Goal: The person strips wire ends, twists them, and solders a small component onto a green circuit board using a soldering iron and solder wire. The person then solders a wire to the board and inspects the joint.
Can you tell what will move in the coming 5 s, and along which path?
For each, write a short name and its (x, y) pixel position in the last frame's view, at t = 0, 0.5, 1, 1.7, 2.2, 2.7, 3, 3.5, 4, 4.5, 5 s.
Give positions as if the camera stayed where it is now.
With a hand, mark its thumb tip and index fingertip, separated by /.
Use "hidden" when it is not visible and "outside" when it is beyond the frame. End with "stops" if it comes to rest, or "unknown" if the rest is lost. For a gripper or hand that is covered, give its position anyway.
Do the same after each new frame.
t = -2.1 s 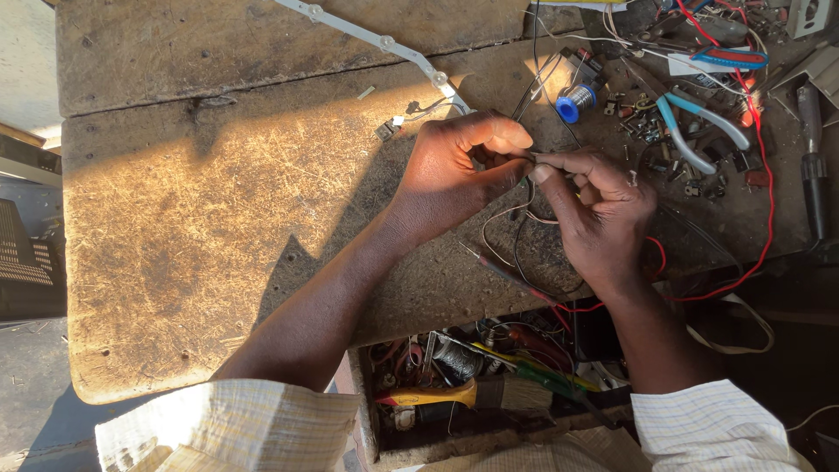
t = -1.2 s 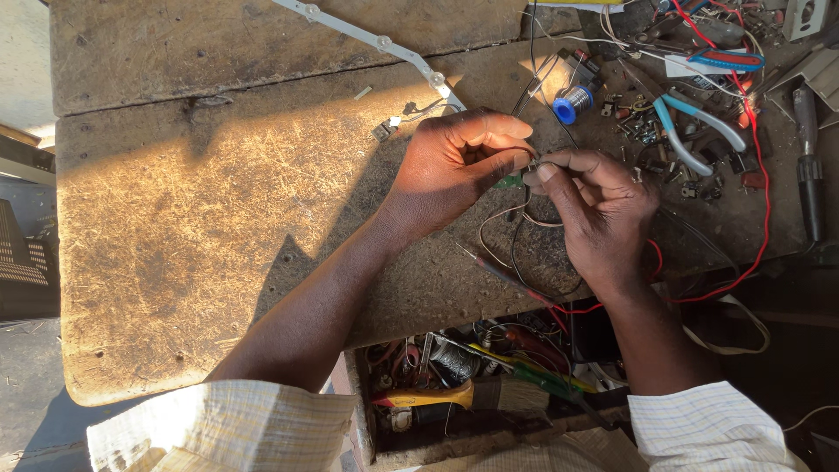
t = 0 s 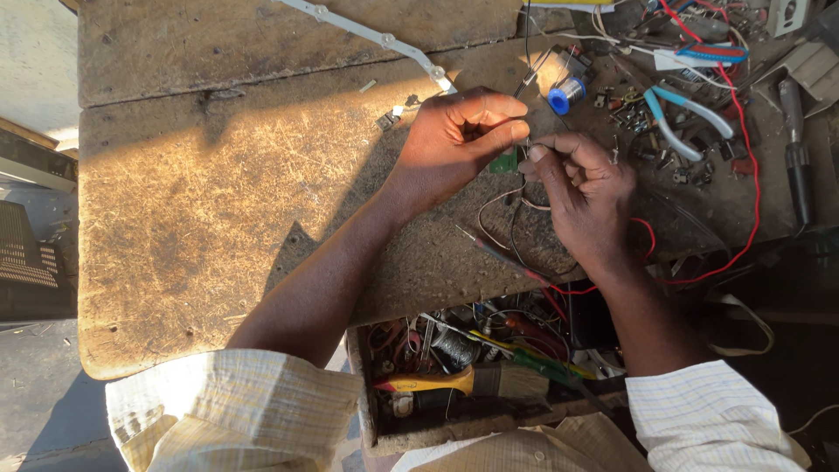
green circuit board with wires: (503, 160) (503, 160) (508, 137) (483, 94) (476, 108) (426, 128) (381, 71) (390, 60) (399, 48) (445, 117) (478, 153)
red multimeter probe with lead: (502, 257) (502, 257) (502, 257) (502, 257) (502, 257) (502, 257) (502, 257) (502, 257) (502, 257) (504, 251) (562, 201)
left hand: (519, 130)/(522, 115) (493, 113)/(491, 77) (509, 180)/(525, 79) (457, 61)/(490, 98) (477, 62)/(504, 113) (464, 82)/(484, 71) (437, 49)/(432, 56) (370, 1)/(368, 16) (432, 42)/(435, 36) (469, 130)/(485, 82) (486, 173)/(516, 118)
right hand: (537, 153)/(535, 147) (570, 139)/(571, 130) (572, 136)/(576, 126) (643, 135)/(644, 133) (569, 132)/(564, 129) (580, 134)/(590, 112) (539, 152)/(543, 144) (430, 181)/(456, 153) (615, 145)/(623, 145) (507, 260)/(512, 241) (540, 188)/(561, 143)

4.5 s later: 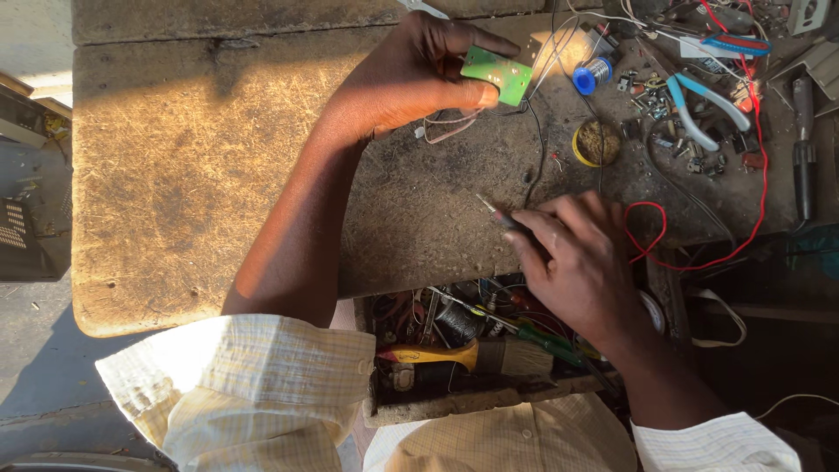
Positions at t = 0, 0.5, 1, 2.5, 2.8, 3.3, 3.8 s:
green circuit board with wires: (497, 75) (510, 124) (526, 130) (529, 139) (529, 141) (525, 144) (502, 144)
red multimeter probe with lead: (519, 228) (583, 180) hidden hidden hidden hidden (617, 199)
left hand: (492, 103)/(511, 54) (503, 150)/(538, 95) (505, 127)/(536, 103) (494, 151)/(534, 106) (496, 155)/(537, 106) (493, 158)/(530, 113) (481, 152)/(515, 118)
right hand: (514, 240)/(521, 221) (555, 169)/(581, 124) (533, 160)/(555, 118) (600, 150)/(635, 118) (595, 150)/(624, 115) (615, 154)/(647, 126) (763, 177)/(832, 161)

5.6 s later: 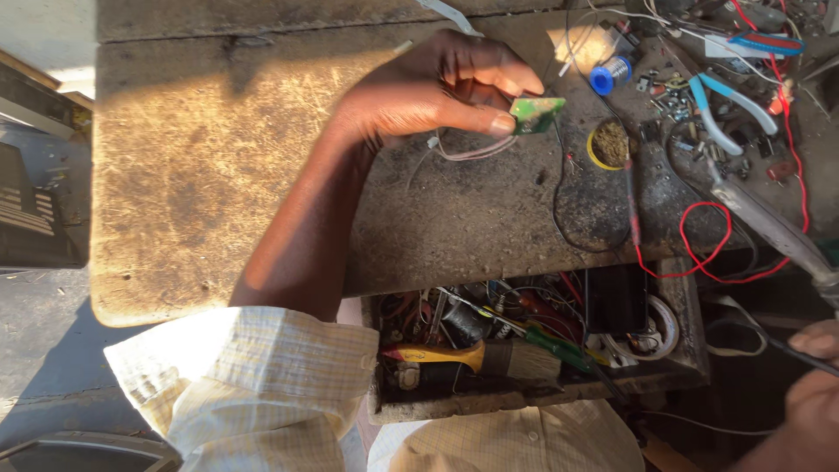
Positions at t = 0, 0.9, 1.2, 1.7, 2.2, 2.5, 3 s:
green circuit board with wires: (536, 114) (542, 130) (544, 135) (545, 135) (544, 142) (544, 138) (538, 141)
soldering iron with black handle: (819, 273) (666, 230) (662, 229) (662, 225) (669, 219) (671, 210) (661, 209)
left hand: (508, 131)/(534, 88) (511, 152)/(542, 105) (512, 152)/(545, 106) (506, 156)/(546, 111) (509, 155)/(545, 117) (509, 155)/(544, 115) (510, 154)/(540, 110)
right hand: (804, 326)/(814, 331) (704, 256)/(702, 248) (699, 250)/(699, 240) (700, 247)/(696, 238) (706, 236)/(699, 227) (701, 230)/(698, 220) (694, 225)/(689, 217)

